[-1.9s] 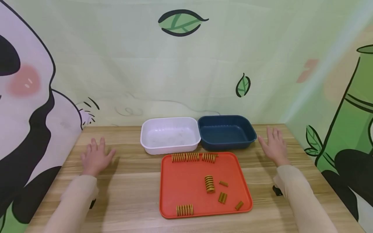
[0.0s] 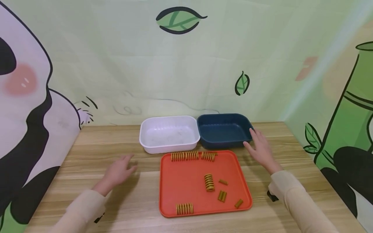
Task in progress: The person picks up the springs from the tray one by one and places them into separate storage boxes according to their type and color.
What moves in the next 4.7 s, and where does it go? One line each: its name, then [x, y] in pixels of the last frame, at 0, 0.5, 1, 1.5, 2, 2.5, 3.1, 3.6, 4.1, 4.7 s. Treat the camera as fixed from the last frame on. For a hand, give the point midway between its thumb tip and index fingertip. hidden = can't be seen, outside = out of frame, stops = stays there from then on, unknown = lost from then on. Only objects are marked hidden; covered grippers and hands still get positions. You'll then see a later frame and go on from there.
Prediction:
left hand: [137, 156] [144, 160] [152, 164] [156, 165] [160, 167] stops
right hand: [240, 134] [234, 136] [229, 140] [223, 144] [217, 148] [210, 150] [207, 153] [205, 154] stops

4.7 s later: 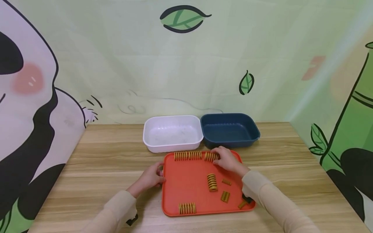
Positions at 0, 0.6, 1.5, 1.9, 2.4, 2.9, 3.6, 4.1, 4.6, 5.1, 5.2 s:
large yellow coil spring: [212, 157] [213, 152] [216, 142] [217, 138] [219, 134] stops
right hand: [208, 154] [210, 150] [212, 141] [213, 137] [215, 134] [216, 131] stops

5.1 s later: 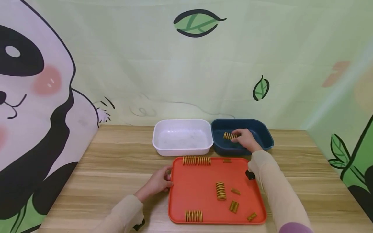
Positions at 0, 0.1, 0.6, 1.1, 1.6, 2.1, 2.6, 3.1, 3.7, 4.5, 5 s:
right hand: [226, 135] [226, 135] [225, 136] [225, 136] [226, 135] [225, 136] [225, 133] [223, 133] [221, 134] [218, 137] [215, 141]

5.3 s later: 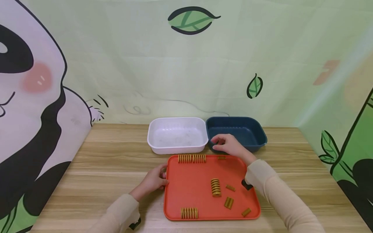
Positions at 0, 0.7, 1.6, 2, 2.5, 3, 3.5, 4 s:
right hand: [208, 142] [204, 150] [197, 155] [197, 155] [196, 157] [196, 158] [198, 155] [200, 152]

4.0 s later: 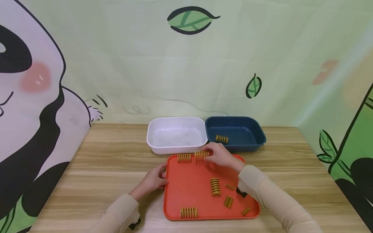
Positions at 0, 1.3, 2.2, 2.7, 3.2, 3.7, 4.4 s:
large yellow coil spring: [202, 154] [212, 141] [219, 136] [221, 137] stops
right hand: [199, 152] [208, 139] [215, 135] [218, 135] [219, 135] stops

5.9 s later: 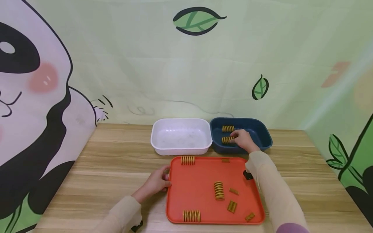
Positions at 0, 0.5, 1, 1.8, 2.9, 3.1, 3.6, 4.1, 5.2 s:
right hand: [225, 137] [224, 137] [224, 139] [222, 137] [217, 135] [217, 135] [212, 138] [206, 144] [195, 153]

